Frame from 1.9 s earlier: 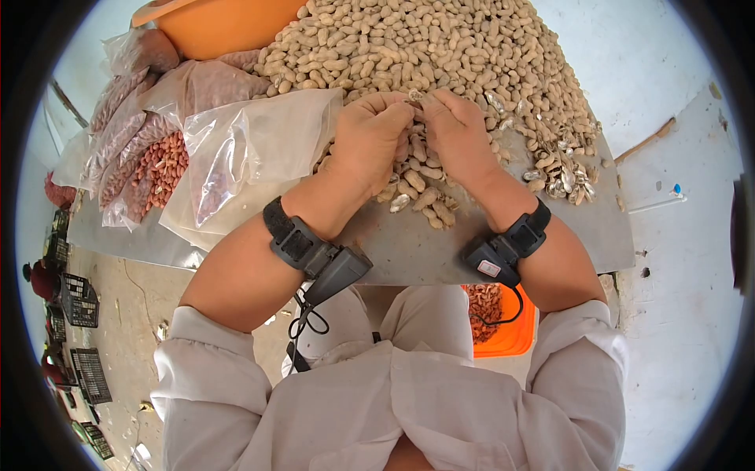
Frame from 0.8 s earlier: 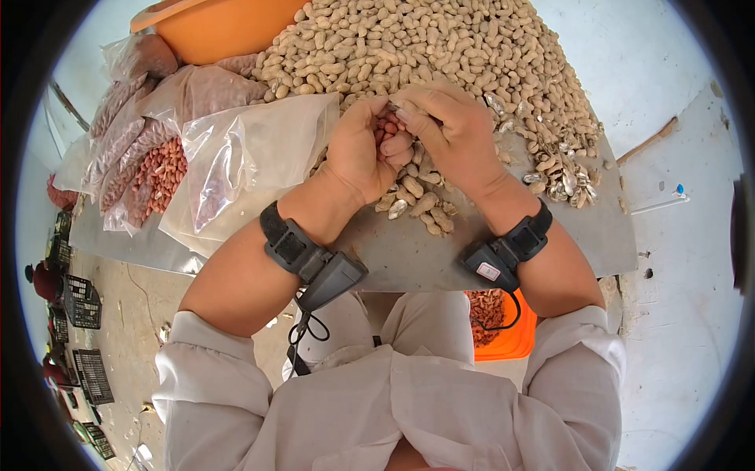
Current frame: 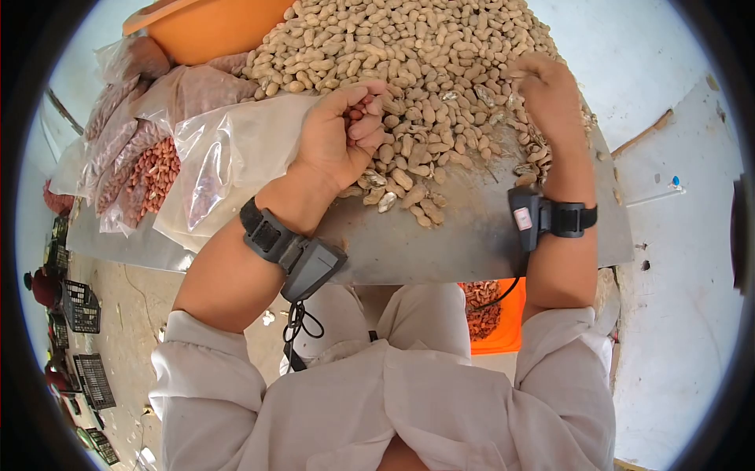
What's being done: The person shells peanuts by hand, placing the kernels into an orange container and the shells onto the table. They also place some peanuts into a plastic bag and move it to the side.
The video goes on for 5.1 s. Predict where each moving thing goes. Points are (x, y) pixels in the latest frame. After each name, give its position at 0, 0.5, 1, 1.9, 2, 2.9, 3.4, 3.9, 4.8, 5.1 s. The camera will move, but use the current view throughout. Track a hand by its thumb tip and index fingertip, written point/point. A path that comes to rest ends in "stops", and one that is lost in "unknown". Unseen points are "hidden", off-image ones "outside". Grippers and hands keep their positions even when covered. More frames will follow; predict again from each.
handful of red peanut kernels: (356, 113) (361, 112) (377, 103) (372, 106) (371, 107) (373, 113) (378, 117) (379, 120) (352, 116) (359, 114)
tan peanut pod: hidden (443, 127) (417, 94) (403, 95) (404, 98) (392, 92) (393, 93) (415, 84) hidden hidden
tan peanut pod: hidden hidden hidden hidden hidden hidden hidden hidden (439, 127) (444, 102)
left hand: (362, 87)/(383, 86) (363, 80)/(370, 93) (402, 99)/(403, 81) (401, 96)/(408, 92) (402, 98)/(407, 99) (370, 87)/(388, 99) (379, 93)/(383, 108) (386, 91)/(395, 106) (343, 73)/(368, 88) (357, 78)/(370, 92)
right hand: (525, 78)/(512, 73) (455, 134)/(456, 126) (424, 94)/(415, 92) (408, 107)/(394, 80) (406, 112)/(390, 84) (410, 100)/(402, 82) (414, 99)/(407, 80) (423, 94)/(414, 77) (449, 134)/(438, 121) (453, 105)/(447, 96)

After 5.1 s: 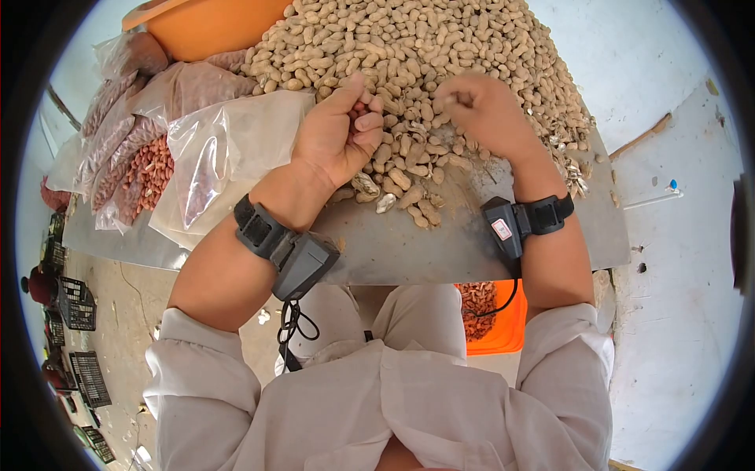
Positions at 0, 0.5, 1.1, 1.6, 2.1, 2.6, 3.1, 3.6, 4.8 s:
handful of red peanut kernels: (357, 113) (363, 104) (362, 105) (366, 110) (369, 114) (371, 119) (376, 119) (369, 114) hidden
tan peanut pod: (444, 102) (403, 93) (402, 98) (404, 88) (398, 87) (394, 85) (395, 89) (418, 67) hidden
left hand: (356, 76)/(370, 91) (395, 92)/(399, 84) (395, 95)/(399, 100) (383, 86)/(398, 87) (365, 82)/(379, 100) (368, 83)/(379, 102) (378, 91)/(385, 105) (374, 85)/(395, 87) (378, 90)/(389, 84)
right hand: (453, 105)/(447, 96) (412, 101)/(409, 90) (400, 111)/(410, 120) (412, 89)/(400, 106) (404, 99)/(401, 93) (409, 105)/(407, 80) (407, 104)/(404, 86) (428, 78)/(416, 84) (471, 94)/(465, 80)

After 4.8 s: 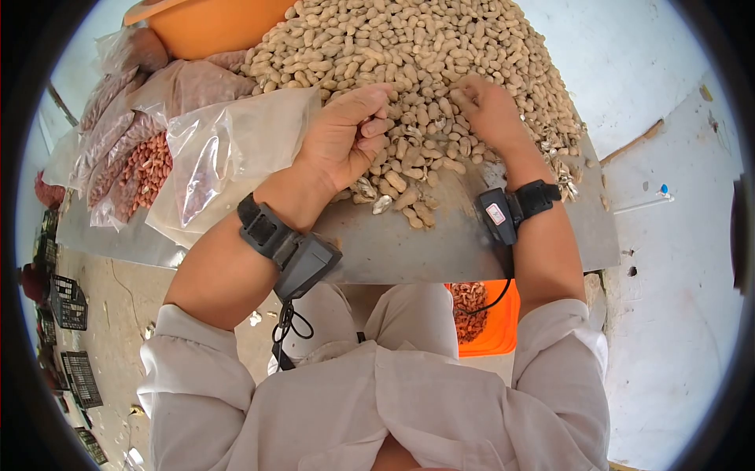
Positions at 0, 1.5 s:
tan peanut pod: (458, 94) (402, 107)
left hand: (378, 95)/(389, 89) (403, 103)/(408, 109)
right hand: (466, 100)/(460, 87) (406, 117)/(395, 100)

